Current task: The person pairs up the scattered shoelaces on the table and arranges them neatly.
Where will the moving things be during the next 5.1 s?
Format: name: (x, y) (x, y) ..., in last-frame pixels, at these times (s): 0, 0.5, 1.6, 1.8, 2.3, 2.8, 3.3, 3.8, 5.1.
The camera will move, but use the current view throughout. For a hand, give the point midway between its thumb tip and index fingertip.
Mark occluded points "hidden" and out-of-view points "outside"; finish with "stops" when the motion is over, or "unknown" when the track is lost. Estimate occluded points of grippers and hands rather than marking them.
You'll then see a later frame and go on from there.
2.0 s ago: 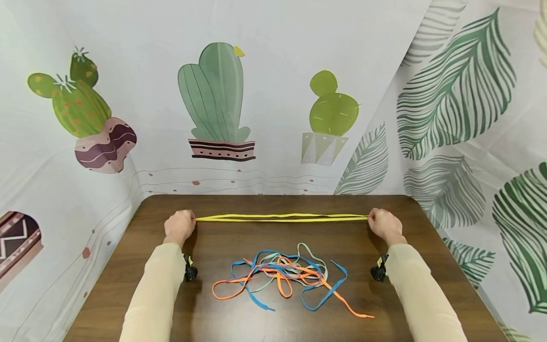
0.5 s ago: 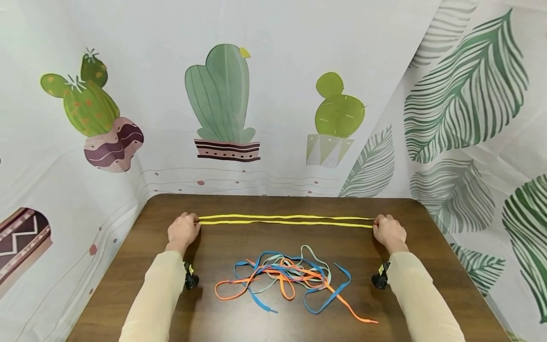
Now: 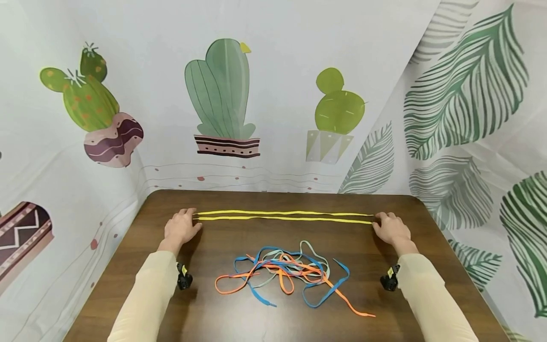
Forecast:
left hand: (199, 217) (209, 217) (254, 232) (261, 236) (265, 248) (264, 251) (263, 250) (268, 242) (259, 236)
right hand: (378, 220) (371, 221) (333, 226) (327, 227) (313, 233) (305, 240) (295, 243) (290, 248) (294, 253)

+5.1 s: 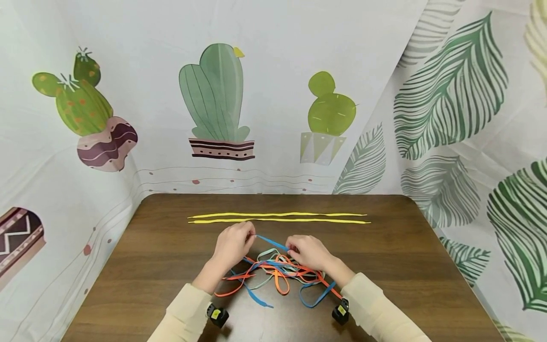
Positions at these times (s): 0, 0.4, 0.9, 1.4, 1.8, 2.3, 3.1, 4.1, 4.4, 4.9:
blue shoelace: (311, 276) (306, 268) (305, 256) (297, 245) (280, 242) (268, 243) (262, 248) (258, 248) (256, 248) (258, 239)
left hand: (255, 237) (247, 232) (231, 231) (213, 230) (200, 231) (192, 234) (180, 237) (177, 238) (174, 239) (173, 239)
right hand: (290, 253) (295, 250) (303, 251) (312, 251) (323, 251) (334, 247) (347, 245) (328, 257) (331, 253) (342, 238)

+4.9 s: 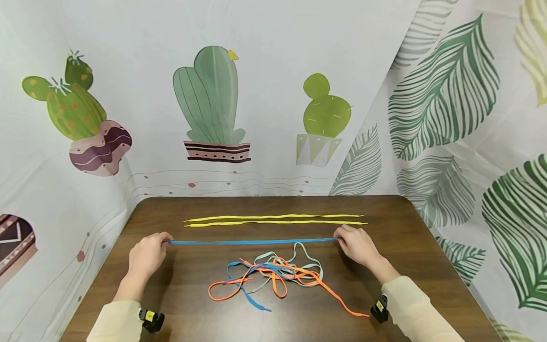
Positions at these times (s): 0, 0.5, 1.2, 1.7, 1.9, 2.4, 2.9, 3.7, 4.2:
blue shoelace: (255, 242) (261, 236) (271, 230) stops
left hand: (169, 243) (172, 240) (181, 234) (183, 232) (184, 232) stops
right hand: (339, 239) (352, 232) (364, 226) (364, 224) (363, 224) (362, 224) (360, 223) (363, 226) (363, 226)

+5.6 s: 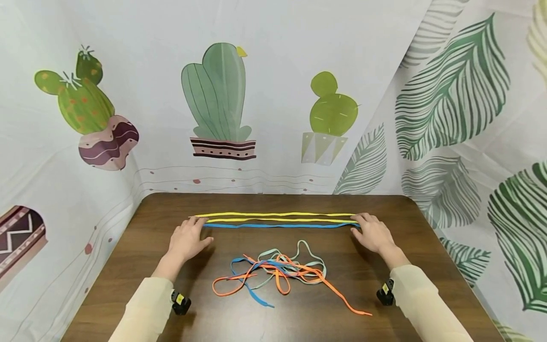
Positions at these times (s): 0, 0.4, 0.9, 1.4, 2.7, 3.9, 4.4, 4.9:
blue shoelace: (254, 266) (254, 266) (254, 266) (254, 266) (251, 255) (258, 245) (263, 248) (264, 248)
left hand: (211, 229) (227, 239) (239, 252) (239, 259) (243, 250) (255, 245) (248, 244) (240, 244)
right hand: (355, 224) (347, 226) (328, 229) (318, 232) (287, 247) (265, 259) (274, 255) (283, 252)

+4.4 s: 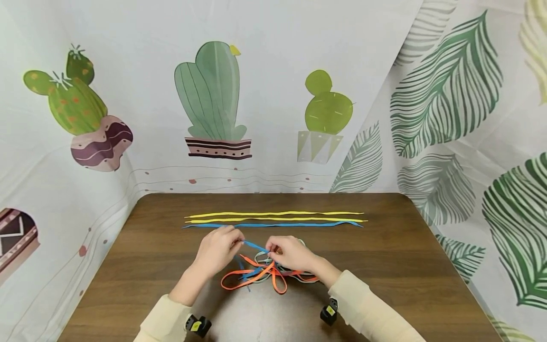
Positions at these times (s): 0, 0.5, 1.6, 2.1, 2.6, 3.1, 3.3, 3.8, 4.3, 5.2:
blue shoelace: (260, 248) (261, 248) (257, 240) (256, 239) (256, 239) (257, 237) (259, 237) (261, 236) (261, 235) (256, 247)
left hand: (244, 244) (236, 244) (213, 239) (205, 241) (198, 240) (190, 243) (187, 245) (179, 243) (175, 240) (170, 239)
right hand: (270, 255) (279, 251) (297, 244) (310, 242) (324, 237) (337, 233) (341, 232) (348, 231) (352, 231) (350, 236)

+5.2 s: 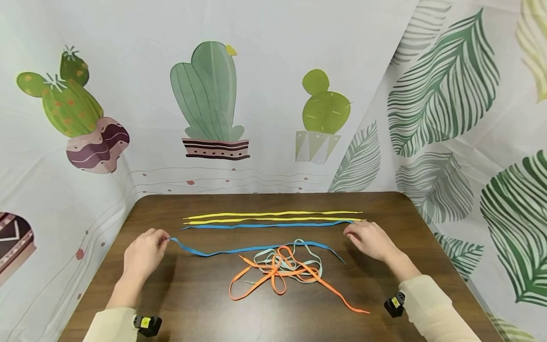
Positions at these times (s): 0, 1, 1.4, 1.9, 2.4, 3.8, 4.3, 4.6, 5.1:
blue shoelace: (255, 248) (251, 248) (251, 247) (253, 236) (263, 228) (272, 230) stops
left hand: (167, 241) (165, 243) (162, 242) (162, 237) (172, 233) (186, 231) stops
right hand: (349, 235) (332, 250) (337, 243) (345, 230) (357, 222) (362, 223) (360, 225) stops

